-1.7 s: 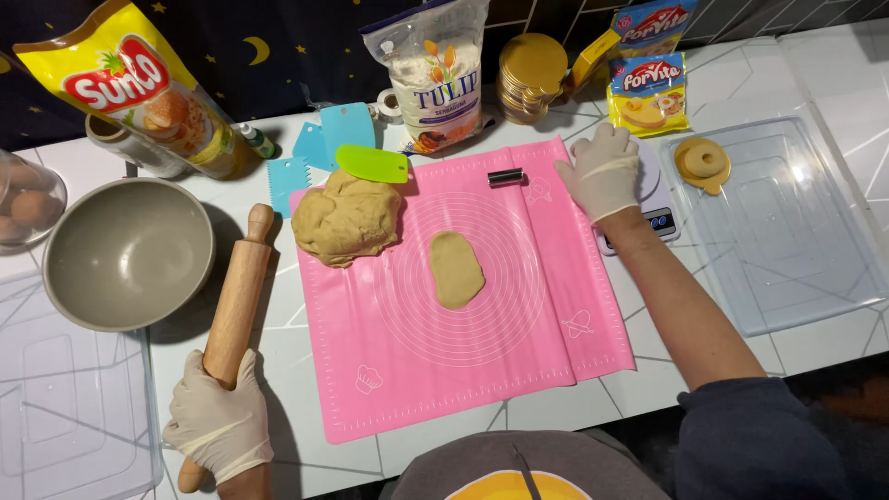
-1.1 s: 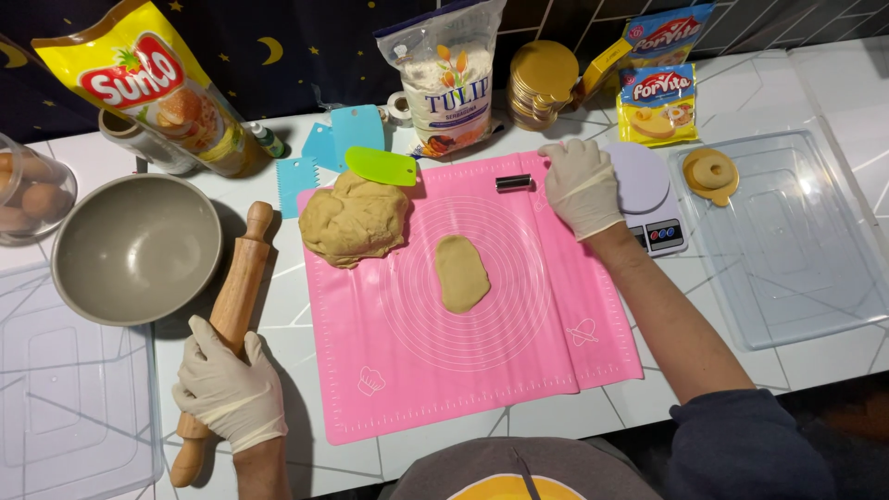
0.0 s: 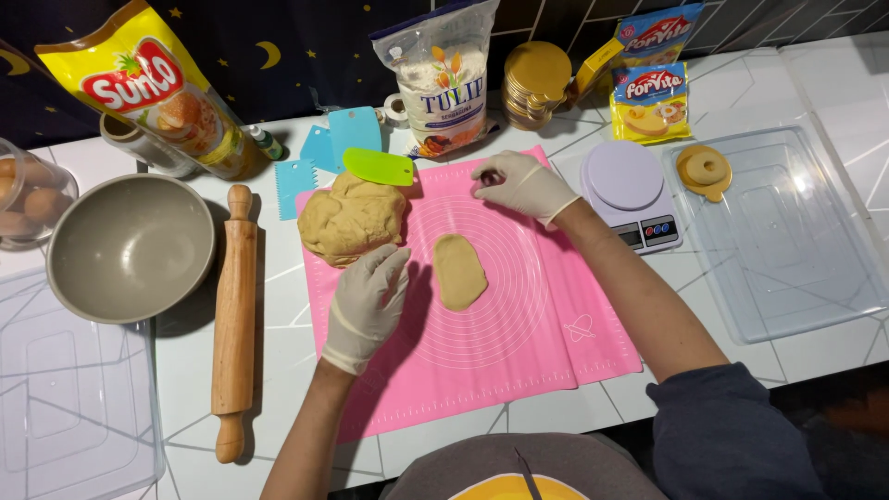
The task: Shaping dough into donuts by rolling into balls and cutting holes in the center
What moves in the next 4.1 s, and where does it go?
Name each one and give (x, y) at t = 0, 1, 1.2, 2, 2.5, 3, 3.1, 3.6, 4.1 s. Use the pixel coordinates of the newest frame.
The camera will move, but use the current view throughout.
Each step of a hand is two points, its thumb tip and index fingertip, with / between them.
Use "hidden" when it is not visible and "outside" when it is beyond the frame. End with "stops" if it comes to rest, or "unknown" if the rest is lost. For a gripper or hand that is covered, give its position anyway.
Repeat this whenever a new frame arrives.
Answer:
small metal tube cutter: (490, 176) (463, 184) stops
stack of round gold cake boards: (536, 76) (536, 76) (536, 76) (536, 76) (528, 72) (526, 72) (530, 71) (511, 152) (537, 160)
left hand: (403, 263)/(409, 252) (569, 292)/(558, 249) (577, 286)/(580, 251) (590, 304)/(605, 273) (589, 302)/(604, 271) (588, 302)/(604, 271) (589, 303)/(604, 270) (593, 307)/(613, 264) (592, 306)/(617, 261)
right hand: (476, 201)/(475, 179) (562, 189)/(561, 184) (569, 181)/(576, 175) (537, 72)/(578, 106) (495, 94)/(549, 51) (492, 104)/(541, 55) (496, 99)/(542, 53) (479, 179)/(508, 128) (502, 188)/(543, 125)

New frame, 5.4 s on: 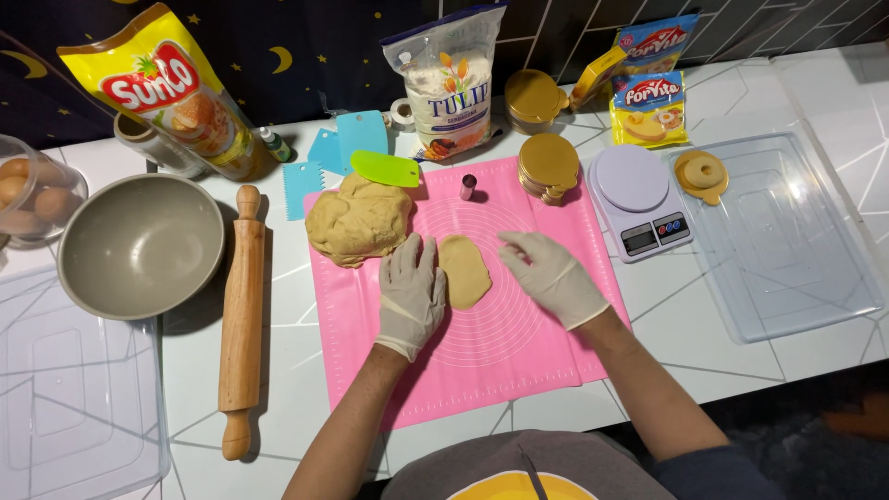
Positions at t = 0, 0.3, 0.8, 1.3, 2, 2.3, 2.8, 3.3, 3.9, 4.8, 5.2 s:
left hand: (440, 271)/(432, 238) (447, 273)/(439, 239) (458, 276)/(451, 235) (440, 271)/(435, 236) (457, 278)/(442, 243) (461, 268)/(456, 256) (463, 252)/(460, 245) (449, 257)/(433, 222) (459, 265)/(447, 229) (455, 258)/(449, 246) (453, 252)/(457, 254)
right hand: (500, 258)/(498, 237) (457, 246)/(454, 225) (461, 243)/(453, 234) (472, 237)/(460, 225) (458, 241)/(452, 219) (459, 250)/(451, 223) (468, 250)/(461, 232) (471, 240)/(466, 217) (473, 269)/(477, 237) (471, 264)/(475, 218) (478, 252)/(468, 243)

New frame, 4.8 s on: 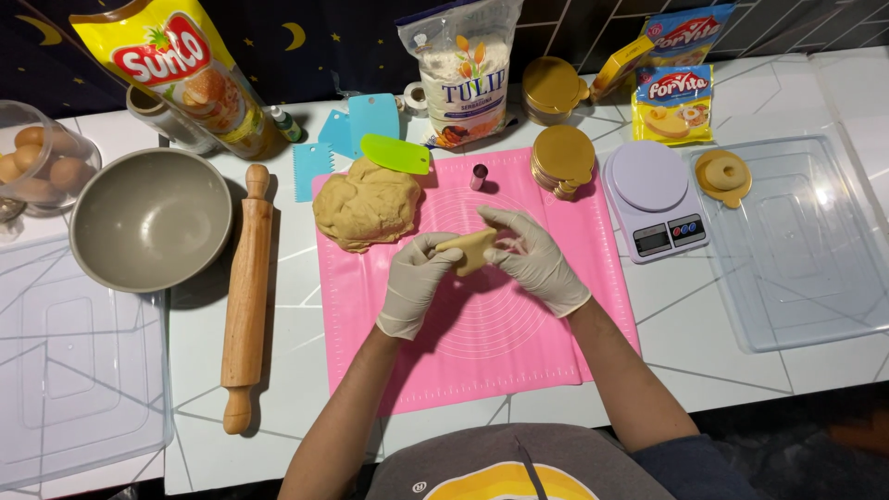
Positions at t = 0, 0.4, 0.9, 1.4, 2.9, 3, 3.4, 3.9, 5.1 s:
small piece of dough: (471, 251) (473, 257) (479, 268) (469, 243) (469, 263) (478, 266) (462, 264) (484, 263) (464, 265)
left hand: (461, 249)/(456, 237) (460, 243)/(464, 245) (477, 274)/(472, 229) (466, 252)/(449, 227) (445, 222)/(435, 178) (442, 222)/(432, 178) (454, 225)/(430, 179) (462, 245)/(456, 189) (429, 220)/(421, 169)
right hand: (477, 256)/(484, 209) (485, 244)/(476, 234) (477, 250)/(467, 249) (458, 254)/(464, 222) (468, 259)/(457, 227) (489, 239)/(475, 200) (476, 236)/(465, 188) (505, 203)/(481, 150) (471, 249)/(461, 195)

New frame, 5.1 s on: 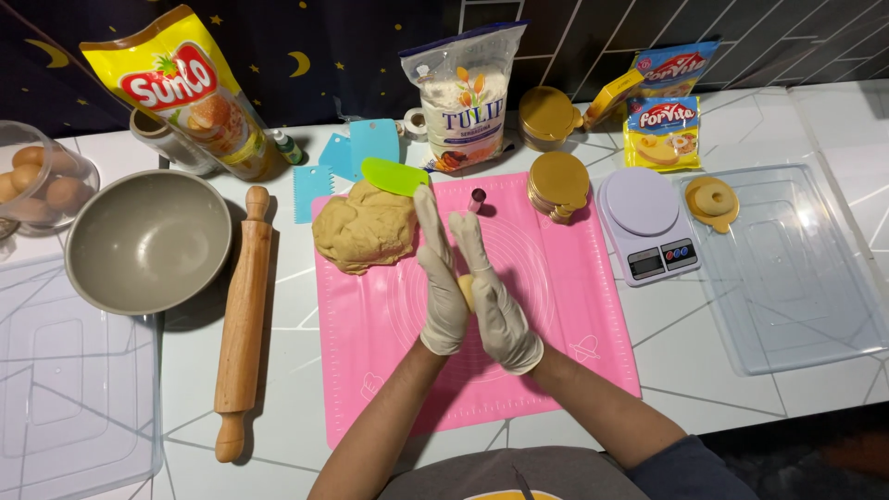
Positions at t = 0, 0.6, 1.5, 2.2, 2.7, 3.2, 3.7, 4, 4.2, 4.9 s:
small piece of dough: (467, 290) (477, 291) (493, 288) (463, 290) (471, 283) (469, 284) (483, 283) (461, 289) (473, 284) (447, 268)
left hand: (431, 245)/(424, 195) (449, 268)/(448, 214) (457, 259)/(455, 208) (409, 238)/(413, 175) (427, 238)/(424, 185) (425, 248)/(422, 190) (429, 267)/(431, 202) (401, 226)/(404, 174) (423, 262)/(425, 200) (438, 226)/(453, 208)
right hand: (473, 274)/(464, 221) (469, 262)/(457, 226) (503, 238)/(484, 198) (478, 288)/(461, 231) (487, 267)/(472, 215) (471, 269)/(475, 245) (483, 239)/(474, 196) (473, 274)/(449, 228) (476, 257)/(459, 214) (455, 280)/(441, 233)

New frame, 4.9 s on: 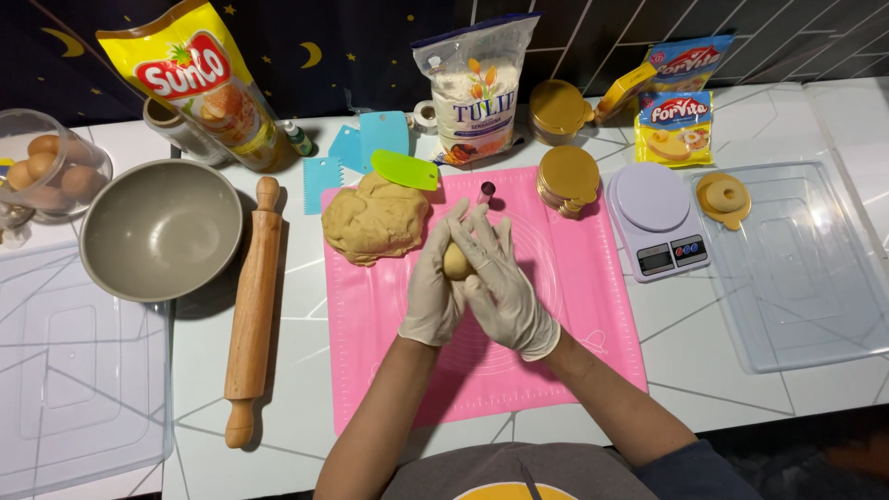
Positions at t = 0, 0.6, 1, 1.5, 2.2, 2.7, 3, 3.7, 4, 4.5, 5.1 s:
small piece of dough: (456, 261) (484, 283) (478, 279) (482, 277) (472, 276) (471, 278) (482, 272) (463, 271) (487, 269) (484, 269) (471, 274)
left hand: (448, 219)/(462, 201) (442, 216)/(459, 190) (426, 230)/(436, 184) (430, 247)/(440, 184) (426, 244)/(439, 177) (429, 237)/(436, 174) (463, 243)/(464, 200) (413, 232)/(417, 171) (471, 248)/(460, 197) (456, 253)/(456, 198) (412, 226)/(414, 172)
right hand: (464, 273)/(450, 225) (501, 266)/(491, 241) (505, 257)/(478, 198) (493, 249)/(471, 206) (481, 247)/(467, 202) (482, 257)/(469, 211) (479, 245)/(477, 194) (476, 263)/(457, 215) (484, 249)/(469, 198) (479, 256)/(466, 207) (480, 245)/(456, 205)

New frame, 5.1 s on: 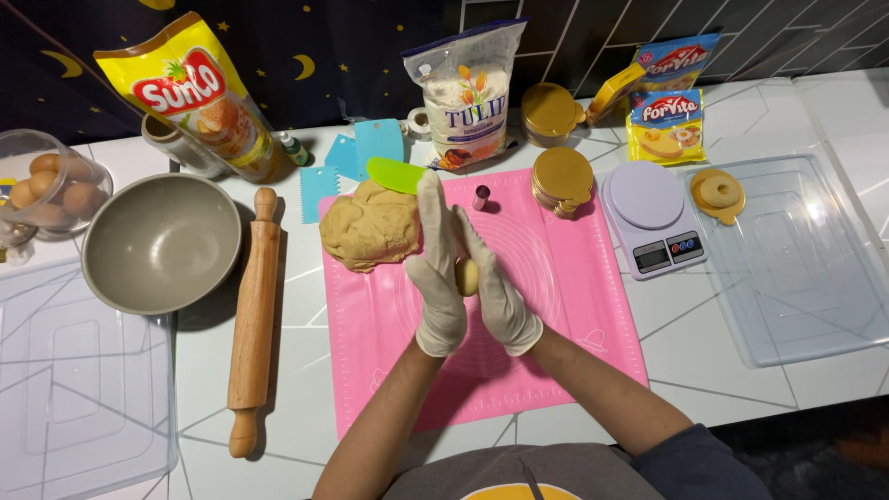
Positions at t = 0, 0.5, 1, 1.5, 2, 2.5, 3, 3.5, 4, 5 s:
left hand: (407, 231)/(408, 178) (421, 249)/(420, 184) (433, 240)/(433, 190) (432, 233)/(422, 182) (427, 236)/(425, 184) (411, 238)/(391, 197) (487, 284)/(468, 240) (480, 278)/(461, 241) (465, 257)/(464, 247) (445, 260)/(438, 236)
right hand: (474, 247)/(451, 209) (471, 269)/(459, 224) (466, 265)/(456, 214) (473, 265)/(456, 216) (475, 258)/(459, 210) (459, 266)/(434, 237) (482, 245)/(463, 264) (459, 273)/(456, 252) (475, 264)/(466, 252) (470, 304)/(474, 268)

